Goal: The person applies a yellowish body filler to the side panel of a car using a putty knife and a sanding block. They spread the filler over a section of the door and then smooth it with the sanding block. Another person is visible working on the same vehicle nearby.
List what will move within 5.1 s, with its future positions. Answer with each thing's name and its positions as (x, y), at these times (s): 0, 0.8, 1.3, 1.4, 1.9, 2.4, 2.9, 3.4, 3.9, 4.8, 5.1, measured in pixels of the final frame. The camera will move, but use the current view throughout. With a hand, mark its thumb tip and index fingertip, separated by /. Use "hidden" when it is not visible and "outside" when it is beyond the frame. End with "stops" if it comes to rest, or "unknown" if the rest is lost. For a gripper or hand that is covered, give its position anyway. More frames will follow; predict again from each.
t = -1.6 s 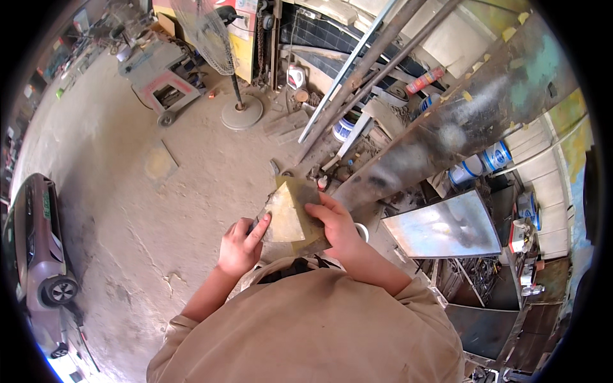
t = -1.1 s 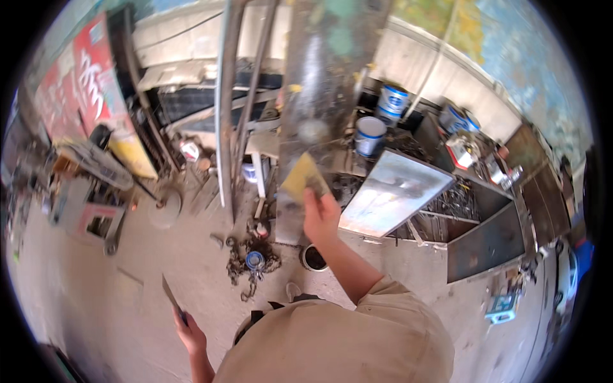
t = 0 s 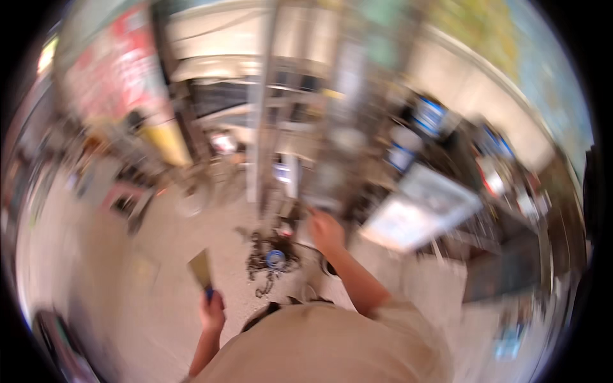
blue-handled putty knife: (204, 278) outside outside outside outside outside outside outside outside outside outside
yellow filler-coated scraper blade: (308, 211) (282, 267) (184, 353) (173, 378) outside outside outside outside outside outside outside
left hand: (217, 293)/(221, 296) outside outside outside outside outside outside outside outside outside outside
right hand: (316, 222)/(316, 212) (277, 270)/(277, 265) (172, 351)/(172, 346) (162, 375)/(163, 370) outside outside outside outside outside outside outside

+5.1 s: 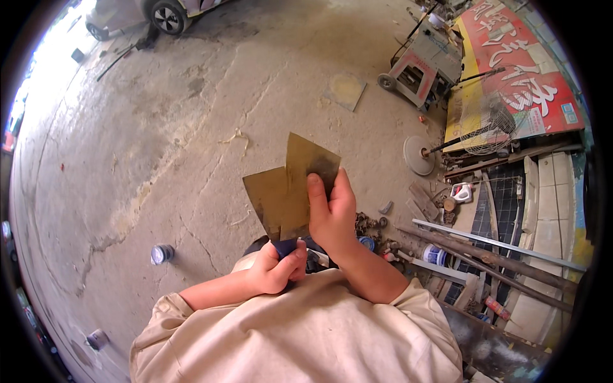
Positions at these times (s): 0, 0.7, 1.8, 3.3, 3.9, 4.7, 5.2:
blue-handled putty knife: (278, 215) (283, 211) (284, 242) (239, 216) (270, 225) (255, 196) (296, 150)
yellow filler-coated scraper blade: (310, 180) (331, 177) (300, 198) hidden (316, 171) hidden hidden
left hand: (299, 250)/(298, 259) (294, 242)/(296, 249) (296, 253)/(304, 237) (245, 227)/(248, 231) (264, 232)/(261, 247) (258, 203)/(260, 205) (292, 161)/(292, 162)
right hand: (313, 176)/(316, 177) (330, 177)/(341, 173) (304, 200)/(312, 187) (301, 191)/(297, 185) (324, 180)/(319, 174) (340, 208)/(337, 202) (359, 262)/(358, 261)

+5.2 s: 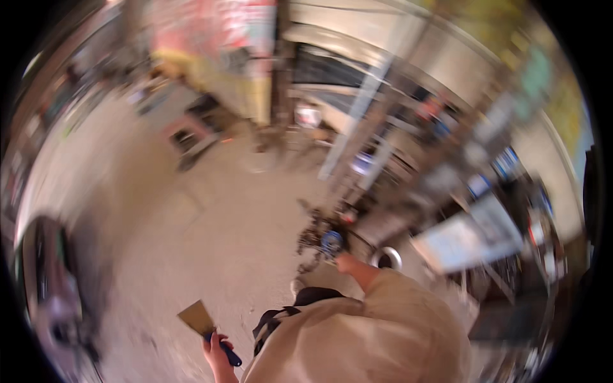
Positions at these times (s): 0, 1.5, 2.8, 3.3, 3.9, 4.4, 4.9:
blue-handled putty knife: (206, 330) (467, 308) (537, 255) stops
yellow filler-coated scraper blade: hidden (397, 379) (499, 321) (532, 298) (536, 281) (535, 292) (536, 304)
left hand: (215, 334)/(216, 332) (461, 311)/(456, 313) (534, 258)/(535, 247) (536, 280)/(536, 275) (533, 285)/(532, 284) (533, 300)/(532, 301) (532, 314)/(532, 312)
right hand: (339, 266)/(339, 266) (395, 381)/(392, 380) (498, 324)/(497, 328) (532, 302)/(530, 301) (547, 291)/(545, 290) (547, 281)/(548, 287) (553, 290)/(550, 288)

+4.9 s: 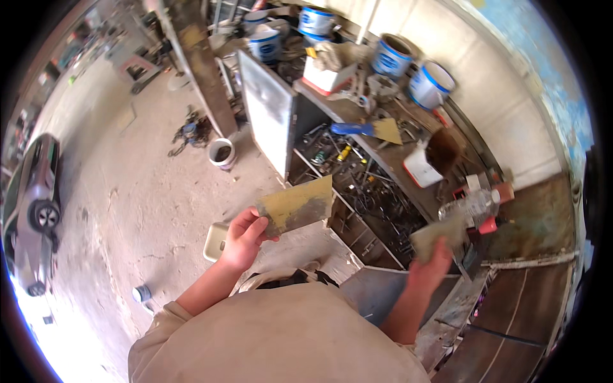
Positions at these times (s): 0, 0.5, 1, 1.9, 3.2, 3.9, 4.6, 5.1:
yellow filler-coated scraper blade: (295, 206) (187, 226) (154, 230) (165, 301) (148, 314) (145, 308) (146, 323) (161, 314)
grey metal scraper blade: (439, 237) (234, 228) (210, 204) (183, 272) (163, 289) (155, 278) (153, 304) (164, 291)
left hand: (263, 219)/(266, 216) (165, 254)/(178, 226) (132, 258)/(166, 192) (169, 327)/(182, 277) (141, 331)/(154, 287) (145, 331)/(150, 283) (149, 335)/(158, 290) (174, 324)/(164, 297)
right hand: (446, 243)/(443, 239) (230, 230)/(233, 203) (202, 209)/(201, 188) (176, 285)/(184, 270) (156, 300)/(162, 288) (148, 295)/(152, 284) (149, 311)/(154, 299) (159, 304)/(164, 293)

